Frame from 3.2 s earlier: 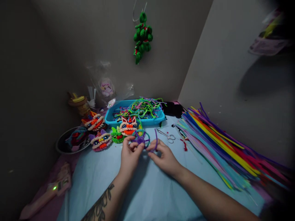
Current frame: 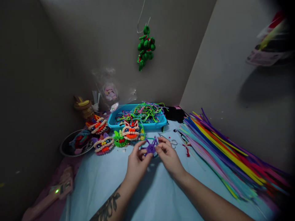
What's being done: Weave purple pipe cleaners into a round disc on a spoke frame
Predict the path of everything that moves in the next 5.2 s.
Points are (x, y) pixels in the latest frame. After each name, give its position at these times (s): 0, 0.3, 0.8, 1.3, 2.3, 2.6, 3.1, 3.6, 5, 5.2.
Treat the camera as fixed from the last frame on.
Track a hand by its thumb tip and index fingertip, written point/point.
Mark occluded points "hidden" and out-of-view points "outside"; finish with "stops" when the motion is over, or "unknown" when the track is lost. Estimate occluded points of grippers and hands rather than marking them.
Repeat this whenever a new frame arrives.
right hand: (156, 146)/(156, 152) (159, 143)/(159, 146) (162, 143)/(161, 145) (162, 145)/(160, 146) (153, 157)/(152, 149) (159, 150)/(162, 139) (157, 155)/(150, 153) (158, 155)/(150, 155) (156, 151)/(157, 153) (155, 151)/(157, 154)

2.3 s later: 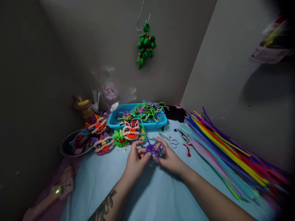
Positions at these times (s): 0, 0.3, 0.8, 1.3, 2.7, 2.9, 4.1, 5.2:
right hand: (153, 157)/(153, 149) (160, 150)/(162, 139) (158, 156)/(150, 153) (159, 155)/(151, 155) (156, 151)/(157, 154) (156, 151)/(157, 154) (153, 156)/(153, 150) (160, 146)/(159, 146)

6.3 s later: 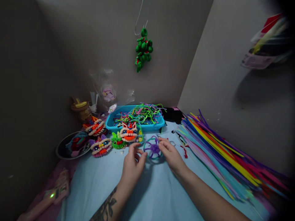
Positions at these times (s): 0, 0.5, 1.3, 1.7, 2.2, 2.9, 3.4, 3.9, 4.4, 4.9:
purple pipe cleaner disc on spoke frame: (154, 149) (147, 150) (149, 152) (148, 154) (148, 151) (146, 151) (144, 151) (147, 152) stops
left hand: (146, 153)/(142, 146) (149, 154)/(142, 145) (151, 154)/(143, 145) (146, 150)/(138, 144) (152, 156)/(139, 141) (150, 154)/(140, 142) (147, 154)/(139, 144) (151, 157)/(142, 145) stops
right hand: (158, 143)/(159, 150) (153, 150)/(153, 149) (152, 150)/(154, 154) (151, 152)/(151, 155) (152, 150)/(155, 156) (158, 145)/(158, 142) (162, 144)/(161, 145) (154, 151)/(153, 154) (150, 157)/(149, 148) (151, 159)/(150, 145)

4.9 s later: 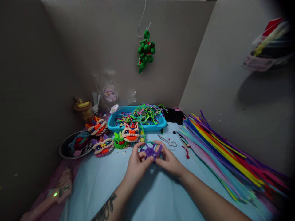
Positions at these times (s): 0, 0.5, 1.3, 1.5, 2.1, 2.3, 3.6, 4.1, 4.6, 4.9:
purple pipe cleaner disc on spoke frame: (150, 152) (149, 151) (147, 150) (142, 147) (148, 150) (150, 152) (148, 151) (150, 152) stops
left hand: (154, 156)/(145, 145) (154, 155)/(145, 145) (152, 153)/(143, 145) (146, 149)/(137, 143) (152, 154)/(143, 146) (154, 156)/(145, 147) (150, 154)/(141, 144) (152, 157)/(145, 145) (149, 155)/(143, 143) (151, 157)/(146, 145)
right hand: (153, 159)/(152, 145) (154, 156)/(156, 143) (158, 157)/(154, 158) (158, 172)/(151, 175) (158, 152)/(158, 153) (157, 151)/(158, 152) (156, 155)/(155, 155) (155, 152)/(156, 155) (155, 152)/(156, 152) (156, 153)/(158, 154)

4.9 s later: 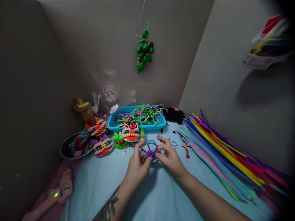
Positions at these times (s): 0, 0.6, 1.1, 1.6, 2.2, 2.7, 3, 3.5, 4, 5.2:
left hand: (151, 157)/(145, 145) (153, 161)/(150, 146) (153, 157)/(147, 146) (151, 153)/(146, 147) (153, 155)/(147, 148) (153, 155)/(146, 147) (157, 160)/(151, 150) (154, 157)/(149, 148) stops
right hand: (156, 153)/(158, 154) (155, 152)/(156, 156) (158, 145)/(158, 152) (155, 154)/(154, 154) (155, 153)/(154, 155) (163, 144)/(160, 143) (160, 147)/(157, 144) (163, 145)/(160, 144) (162, 147)/(161, 147) (154, 155)/(155, 148)

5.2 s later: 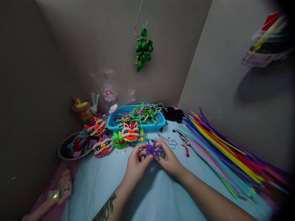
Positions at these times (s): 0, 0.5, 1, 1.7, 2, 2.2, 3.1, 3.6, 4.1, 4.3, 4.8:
purple pipe cleaner disc on spoke frame: (150, 150) (147, 148) (146, 148) (150, 150) (151, 152) (151, 151) (151, 155) (151, 157) (154, 148) (151, 151) (150, 152)
right hand: (154, 155)/(155, 148) (159, 159)/(154, 160) (159, 154)/(156, 151) (156, 151)/(156, 152) (156, 153)/(156, 155) (155, 153)/(156, 155) (158, 150)/(160, 153) (156, 154)/(156, 153) (158, 145)/(159, 151) (155, 149)/(156, 150) (157, 154)/(154, 156)

